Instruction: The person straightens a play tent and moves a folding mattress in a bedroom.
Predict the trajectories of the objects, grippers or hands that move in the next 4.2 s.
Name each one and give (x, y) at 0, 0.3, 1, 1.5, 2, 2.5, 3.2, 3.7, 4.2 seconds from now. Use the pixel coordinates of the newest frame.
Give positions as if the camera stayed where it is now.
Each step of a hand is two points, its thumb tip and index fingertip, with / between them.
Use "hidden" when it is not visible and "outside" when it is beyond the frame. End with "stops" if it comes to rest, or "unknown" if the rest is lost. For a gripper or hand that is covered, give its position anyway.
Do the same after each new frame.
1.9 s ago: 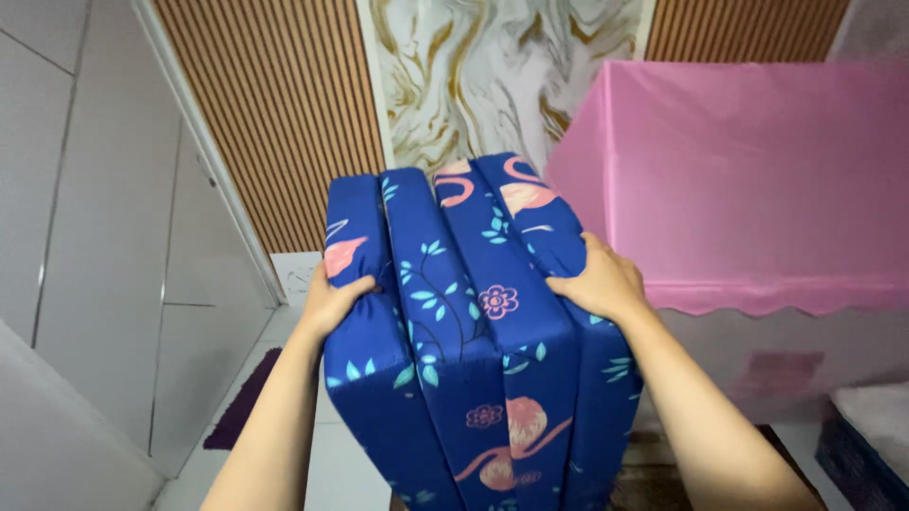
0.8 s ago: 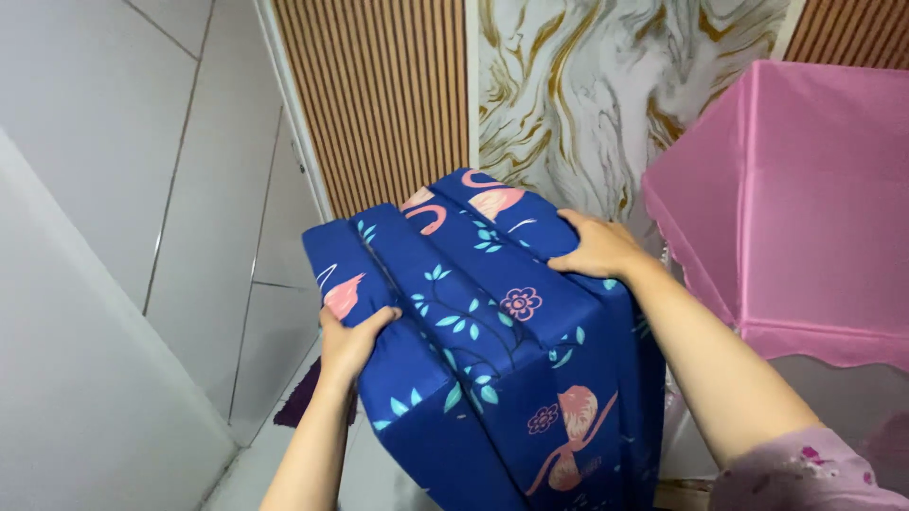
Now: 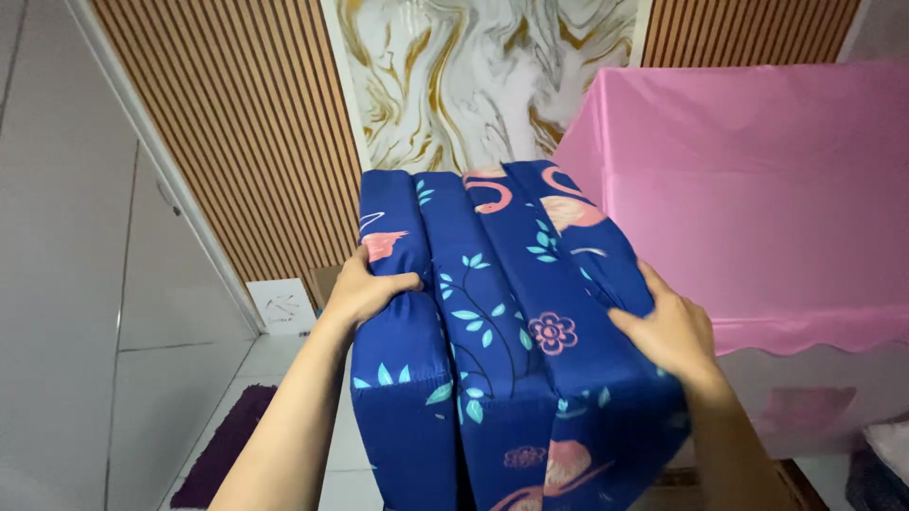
blue flamingo-print folding mattress: (514, 341) (480, 328) (453, 336) (469, 329) (442, 346) (385, 421) outside (263, 472) (304, 460)
left hand: (413, 284)/(377, 255) (383, 278)/(357, 252) (347, 300)/(319, 289) (386, 284)/(332, 268) (345, 319)/(307, 318) (263, 440)/(258, 438) outside outside (139, 481)/(107, 491)
right hand: (610, 316)/(642, 260) (561, 295)/(601, 244) (514, 275)/(545, 237) (536, 286)/(571, 258) (523, 315)/(540, 302) (480, 387)/(485, 364) (329, 405)/(328, 391) (314, 367)/(322, 349) (405, 380)/(406, 366)

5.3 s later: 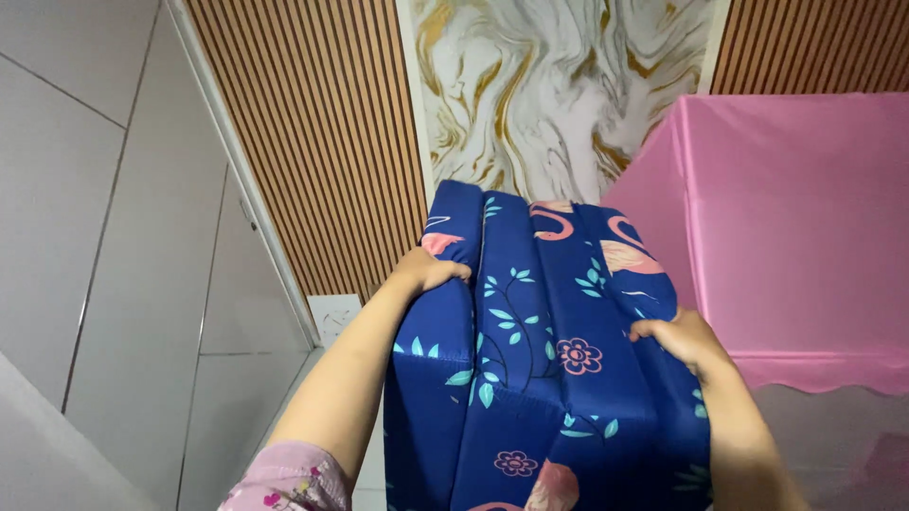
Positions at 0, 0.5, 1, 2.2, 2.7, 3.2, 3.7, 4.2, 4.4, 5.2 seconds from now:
blue flamingo-print folding mattress: (543, 355) (459, 329) (344, 364) (513, 296) (549, 268) (489, 242) (453, 235) (496, 224) (522, 220) (537, 214)
left hand: (465, 279)/(440, 266) (370, 287)/(352, 294) (236, 359)/(222, 376) (446, 250)/(428, 244) (493, 207)/(483, 191) (425, 207)/(406, 207) (383, 205)/(361, 215) (421, 191)/(402, 197) (451, 183)/(431, 186) (495, 158)/(482, 159)
right hand: (635, 334)/(641, 327) (524, 283)/(547, 282) (388, 297)/(415, 282) (595, 304)/(602, 291) (620, 249)/(640, 254) (541, 212)/(566, 212) (496, 195)/(514, 192) (549, 194)/(552, 198) (584, 202)/(586, 205) (606, 199)/(618, 205)

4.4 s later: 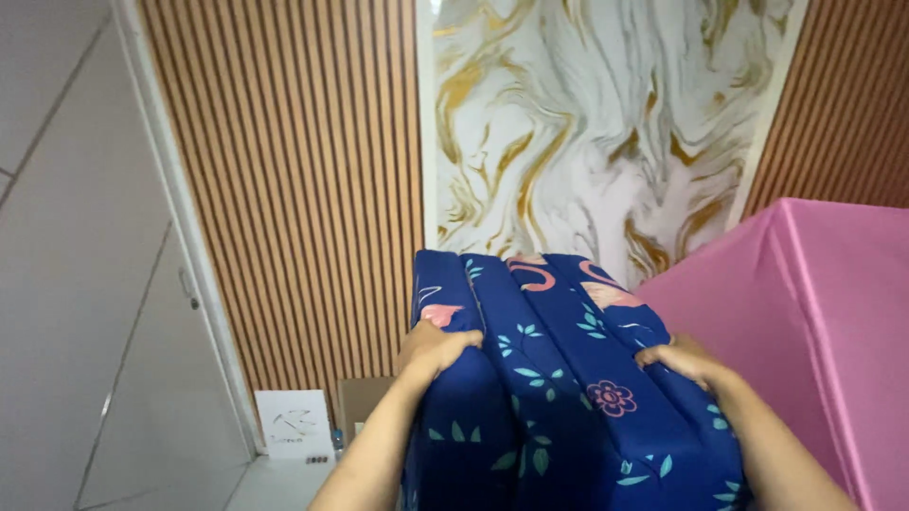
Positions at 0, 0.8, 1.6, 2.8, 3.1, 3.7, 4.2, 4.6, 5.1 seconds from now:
blue flamingo-print folding mattress: (568, 390) (586, 379) (471, 317) (622, 323) (626, 325) (548, 291) (552, 295) (553, 293) (540, 318)
left hand: (475, 342)/(436, 333) (526, 295)/(498, 286) (397, 264)/(391, 257) (550, 267)/(525, 253) (558, 265)/(543, 262) (487, 247)/(489, 249) (504, 234)/(506, 237) (506, 232)/(512, 243) (500, 241)/(504, 252)
right hand: (642, 361)/(639, 360) (684, 368)/(695, 374) (529, 280)/(555, 285) (701, 316)/(702, 312) (712, 326)/(718, 330) (608, 279)/(625, 284) (612, 276)/(637, 289) (617, 273)/(644, 290) (609, 291)/(637, 311)

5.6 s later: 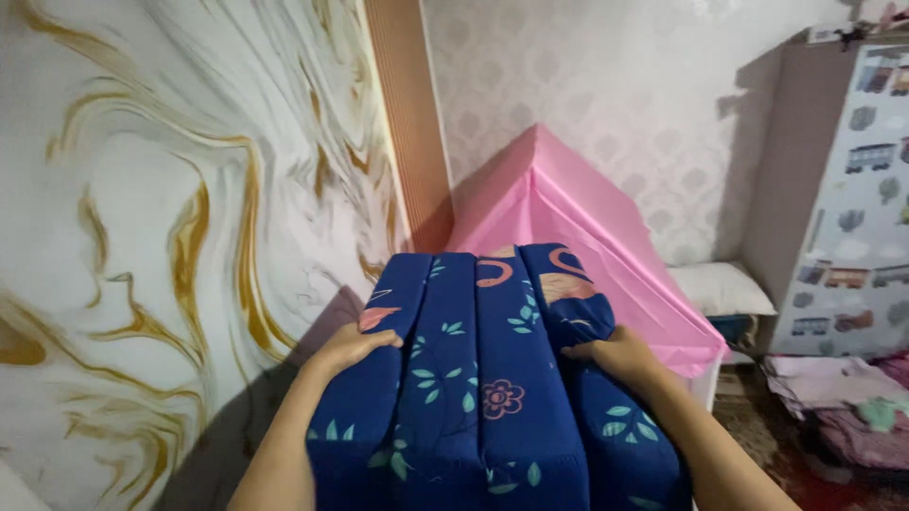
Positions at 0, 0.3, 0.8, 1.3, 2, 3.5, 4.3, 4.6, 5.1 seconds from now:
blue flamingo-print folding mattress: (486, 390) (458, 425) (422, 431) (420, 426) (420, 451) (347, 488) outside outside (358, 492)
left hand: (394, 340)/(394, 322) (337, 371)/(336, 379) (235, 451)/(237, 419) (284, 422)/(257, 383) (265, 405)/(257, 375) (185, 474)/(179, 432) (256, 485)/(260, 443) (252, 475)/(263, 435) (264, 465)/(270, 427)
right hand: (568, 352)/(585, 357) (543, 364)/(555, 356) (511, 338)/(544, 337) (489, 347)/(530, 292) (508, 343)/(548, 297) (446, 398)/(496, 340) (444, 393)/(490, 339) (444, 388)/(487, 339) (444, 383)/(484, 333)

